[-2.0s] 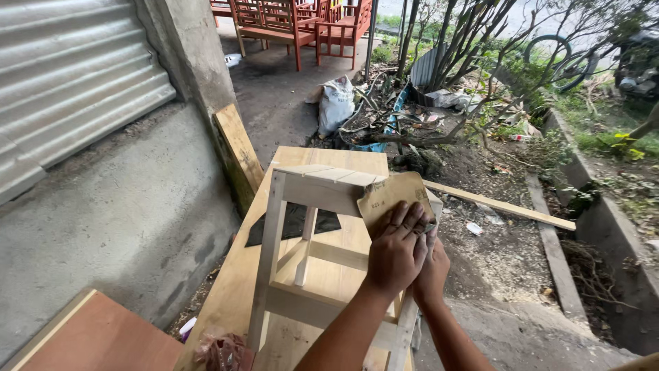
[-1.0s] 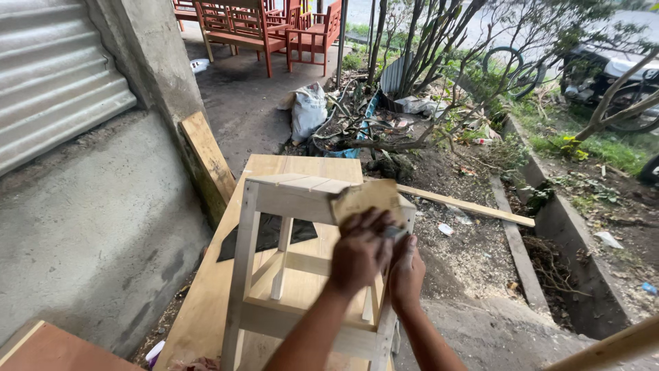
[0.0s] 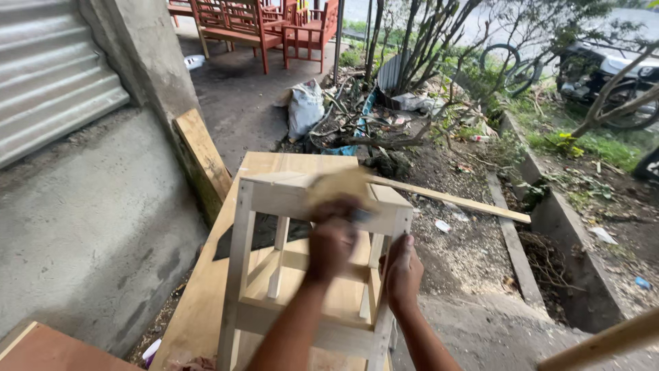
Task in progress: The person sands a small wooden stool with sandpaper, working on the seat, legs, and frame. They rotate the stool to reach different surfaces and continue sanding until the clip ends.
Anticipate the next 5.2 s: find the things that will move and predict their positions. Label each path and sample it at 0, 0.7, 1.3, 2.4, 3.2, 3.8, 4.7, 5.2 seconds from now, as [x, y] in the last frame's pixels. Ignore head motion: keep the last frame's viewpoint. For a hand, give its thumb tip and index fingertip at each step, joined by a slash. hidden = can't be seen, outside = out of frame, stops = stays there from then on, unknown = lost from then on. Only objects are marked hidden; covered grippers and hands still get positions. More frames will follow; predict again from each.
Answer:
small wooden stool: [312, 270] [319, 271] [319, 269] [314, 275] [319, 270] [314, 277] [319, 277] [326, 280]
tan-backed sandpaper sheet: [339, 196] [322, 197] [374, 201] [286, 195] [346, 206] [273, 196] [319, 197] [323, 197]
left hand: [353, 223]/[355, 222] [354, 219]/[348, 214] [386, 227]/[384, 220] [325, 222]/[325, 219] [352, 231]/[353, 222] [312, 216]/[314, 204] [325, 224]/[327, 224] [328, 219]/[326, 227]

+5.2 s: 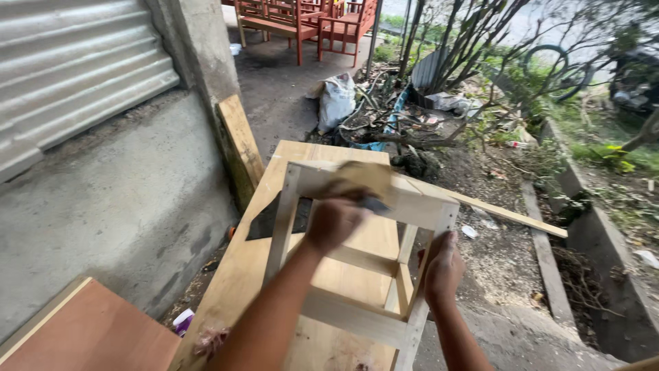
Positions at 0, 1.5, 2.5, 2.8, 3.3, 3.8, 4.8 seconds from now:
small wooden stool: [355, 268] [351, 257] [348, 258] [340, 264] [339, 257] [340, 261] [348, 261]
tan-backed sandpaper sheet: [361, 187] [413, 205] [373, 223] [309, 212] [333, 213] [364, 218] [366, 209]
left hand: [365, 208]/[361, 215] [414, 240]/[426, 223] [361, 228]/[363, 225] [303, 210]/[317, 202] [325, 209]/[340, 208] [341, 209]/[357, 210] [339, 207]/[355, 202]
right hand: [454, 237]/[430, 249] [453, 229]/[429, 234] [447, 228]/[423, 241] [443, 239]/[419, 252] [438, 235]/[416, 248] [441, 234]/[417, 246] [444, 227]/[421, 240]

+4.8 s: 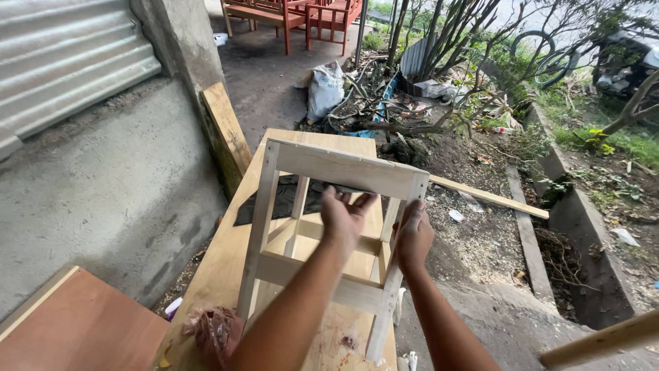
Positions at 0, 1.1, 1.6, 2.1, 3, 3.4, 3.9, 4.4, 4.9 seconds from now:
small wooden stool: [332, 239] [334, 238] [343, 235] [347, 223] [340, 244] [335, 248] [335, 248] [338, 245] [340, 239]
tan-backed sandpaper sheet: [348, 190] [345, 156] [274, 142] [277, 171] [327, 161] [277, 161] [308, 155] [301, 159] [316, 265]
left hand: [322, 188]/[338, 183] [354, 186]/[363, 162] [278, 145]/[282, 157] [277, 165]/[282, 175] [361, 184]/[365, 170] [319, 176]/[321, 162] [352, 177]/[355, 157] [331, 176]/[329, 155] [329, 273]/[325, 271]
right hand: [422, 203]/[401, 217] [406, 217]/[413, 186] [410, 220]/[430, 191] [452, 171]/[461, 165] [406, 214]/[438, 184] [403, 222]/[433, 186] [401, 220]/[431, 185] [401, 213]/[428, 184] [402, 211]/[415, 196]

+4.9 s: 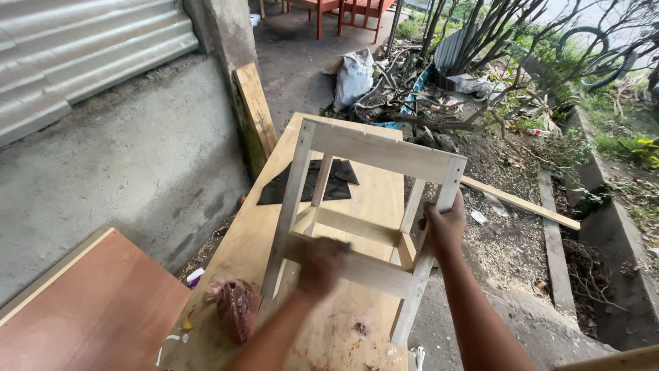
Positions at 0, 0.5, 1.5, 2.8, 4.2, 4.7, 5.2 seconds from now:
small wooden stool: [360, 227] [361, 219] [362, 204] [359, 218] [365, 214] [364, 212] [367, 224]
tan-backed sandpaper sheet: [335, 249] [364, 256] [385, 240] [324, 246] [283, 220] [295, 224] [284, 175]
left hand: [347, 258]/[343, 256] [377, 267]/[374, 266] [392, 256]/[391, 253] [350, 258]/[354, 257] [317, 241]/[316, 222] [317, 248]/[314, 232] [292, 182]/[282, 168]
right hand: [427, 204]/[442, 190] [435, 217]/[430, 226] [426, 228]/[422, 229] [421, 244]/[420, 249] [429, 238]/[423, 233] [432, 235]/[424, 233] [430, 253]/[425, 246]

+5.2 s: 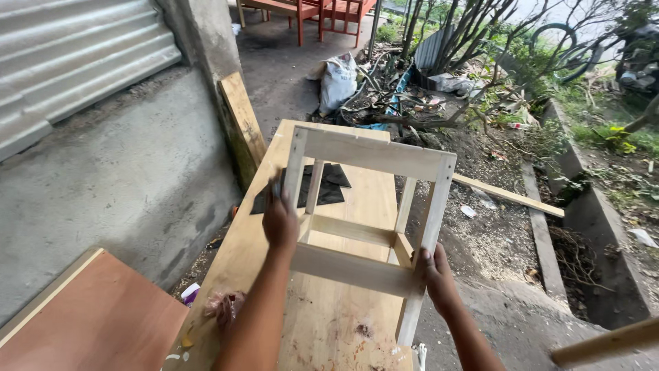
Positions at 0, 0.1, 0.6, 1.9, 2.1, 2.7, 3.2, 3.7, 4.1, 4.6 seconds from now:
small wooden stool: [362, 227] [361, 232] [352, 241] [352, 248] [353, 244] [350, 246] [355, 252] [353, 247] stops
tan-backed sandpaper sheet: [277, 183] [282, 155] [346, 143] [280, 165] [403, 182] [375, 168] [315, 157] [280, 149] [391, 160] [375, 153]
left hand: [286, 190]/[275, 176] [292, 162]/[289, 159] [367, 170]/[374, 158] [317, 174]/[313, 158] [411, 207]/[421, 193] [384, 187]/[378, 168] [324, 164]/[317, 172] [318, 163]/[312, 173] [422, 181]/[411, 186] [392, 175]/[386, 164]
right hand: [426, 251]/[421, 244] [427, 257]/[420, 248] [448, 191]/[427, 204] [442, 210]/[425, 226] [446, 212]/[429, 228] [446, 221]/[426, 230] [446, 222]/[425, 230] [445, 217]/[424, 226] [446, 207]/[427, 219] [445, 207]/[426, 219]

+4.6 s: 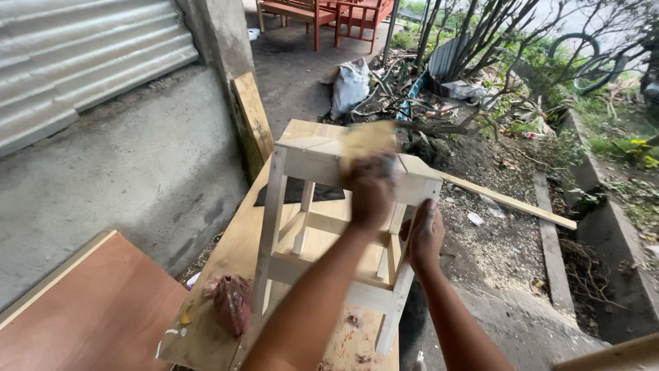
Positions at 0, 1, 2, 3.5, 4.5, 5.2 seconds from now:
small wooden stool: [343, 235] [344, 235] [345, 234] [360, 223] [363, 213] [352, 208]
tan-backed sandpaper sheet: [369, 147] [411, 164] [400, 146] [283, 169] [281, 218] [336, 215]
left hand: [384, 168]/[379, 159] [423, 188]/[434, 175] [421, 174]/[425, 157] [290, 189]/[286, 182] [287, 233]/[283, 219] [347, 244]/[346, 228]
right hand: [435, 202]/[417, 214] [436, 203]/[417, 210] [441, 204]/[421, 207] [443, 192]/[424, 203] [445, 175]/[429, 185] [424, 203]/[413, 210]

